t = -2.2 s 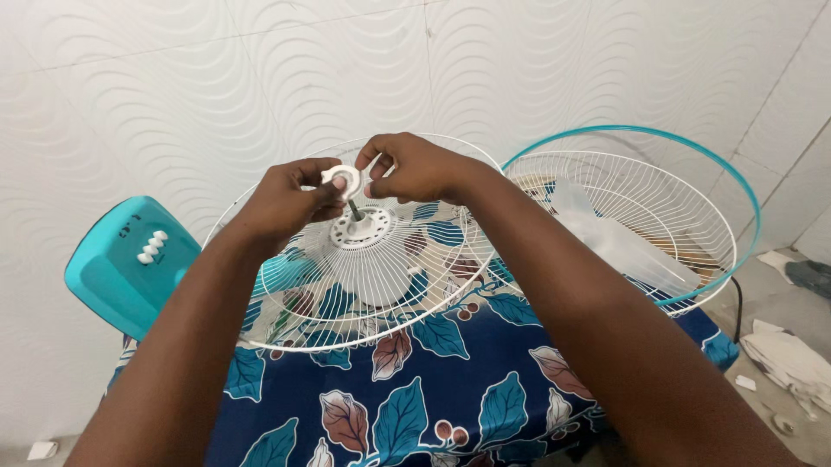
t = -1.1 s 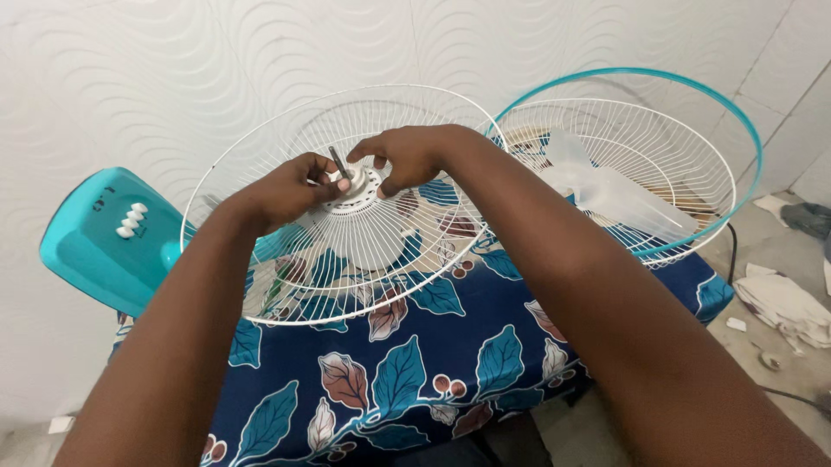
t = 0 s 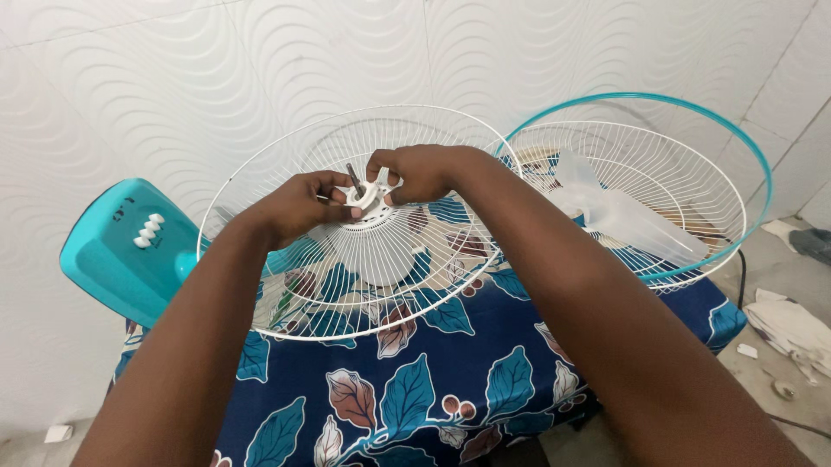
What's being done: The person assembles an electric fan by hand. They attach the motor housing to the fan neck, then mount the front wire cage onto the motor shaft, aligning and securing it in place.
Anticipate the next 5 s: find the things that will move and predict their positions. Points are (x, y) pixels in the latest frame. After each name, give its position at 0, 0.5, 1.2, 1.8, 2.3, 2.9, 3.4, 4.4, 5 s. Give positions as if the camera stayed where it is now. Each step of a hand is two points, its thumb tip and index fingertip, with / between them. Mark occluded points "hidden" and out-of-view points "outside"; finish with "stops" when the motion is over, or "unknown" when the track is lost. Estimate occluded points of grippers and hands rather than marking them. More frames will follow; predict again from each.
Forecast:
left hand: (360, 220)/(355, 192) (361, 213)/(354, 185) (340, 213)/(345, 174) (358, 216)/(343, 181) (354, 218)/(341, 183) (350, 202)/(351, 184) (362, 217)/(344, 193) (360, 219)/(356, 199) (364, 222)/(368, 200)
right hand: (393, 207)/(374, 176) (392, 208)/(380, 183) (398, 222)/(373, 176) (395, 226)/(375, 179) (394, 226)/(385, 187) (395, 228)/(395, 197) (398, 228)/(385, 186) (395, 229)/(381, 189) (399, 230)/(375, 188)

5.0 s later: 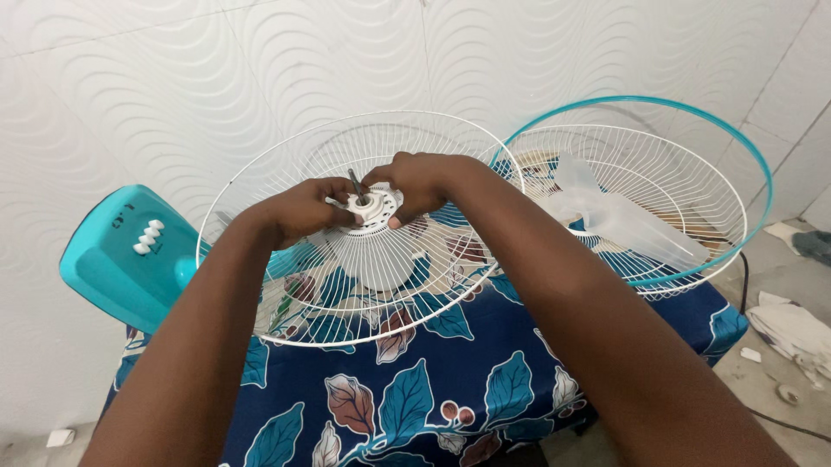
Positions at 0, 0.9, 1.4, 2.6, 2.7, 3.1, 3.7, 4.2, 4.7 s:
left hand: (361, 225)/(365, 202) (359, 218)/(365, 196) (353, 219)/(356, 206) (350, 218)/(356, 207) (347, 220)/(358, 202) (380, 220)/(345, 224) (352, 221)/(354, 203) (375, 219)/(340, 218) (380, 222)/(339, 228)
right hand: (396, 232)/(372, 190) (393, 233)/(368, 187) (394, 230)/(383, 203) (394, 233)/(382, 205) (394, 233)/(373, 194) (394, 236)/(366, 193) (394, 235)/(384, 209) (395, 235)/(363, 193) (393, 236)/(364, 194)

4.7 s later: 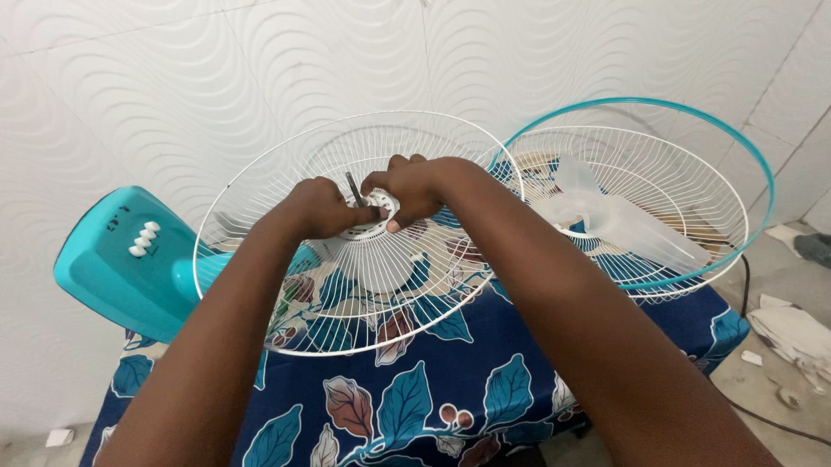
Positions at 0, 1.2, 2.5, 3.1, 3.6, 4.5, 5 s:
left hand: (379, 222)/(338, 228) (355, 221)/(353, 201) (371, 229)/(334, 215) (354, 227)/(349, 207) (340, 221)/(349, 200) (333, 216)/(336, 204) (349, 215)/(336, 209)
right hand: (393, 237)/(363, 193) (399, 240)/(365, 192) (395, 238)/(375, 194) (393, 235)/(383, 203) (389, 237)/(371, 207) (393, 239)/(372, 193) (392, 235)/(377, 193)

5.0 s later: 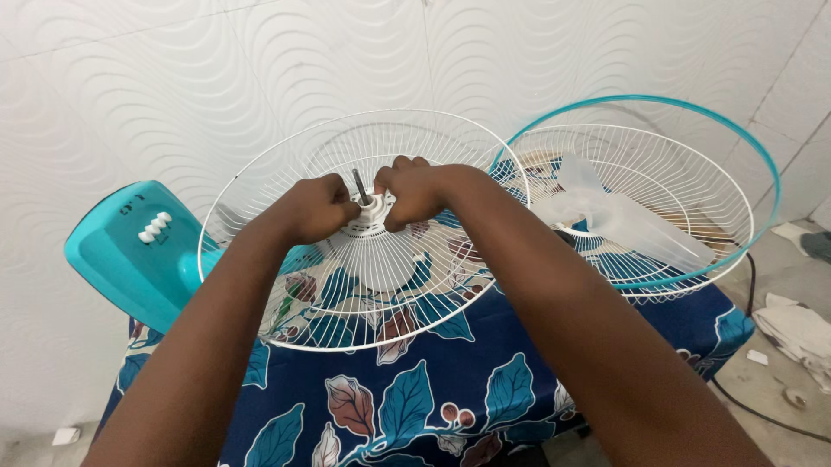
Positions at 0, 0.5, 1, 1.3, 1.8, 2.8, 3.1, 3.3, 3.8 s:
left hand: (353, 213)/(341, 208) (380, 223)/(350, 197) (380, 226)/(341, 222) (376, 227)/(346, 225) (361, 220)/(365, 199) (352, 214)/(357, 198) (342, 208)/(341, 203) (341, 207)/(340, 203) (360, 230)/(337, 221)
right hand: (395, 233)/(381, 191) (397, 234)/(384, 192) (401, 233)/(386, 193) (402, 232)/(388, 194) (408, 231)/(395, 206) (395, 238)/(381, 185) (394, 240)/(384, 192) (392, 241)/(386, 194) (391, 241)/(391, 200)

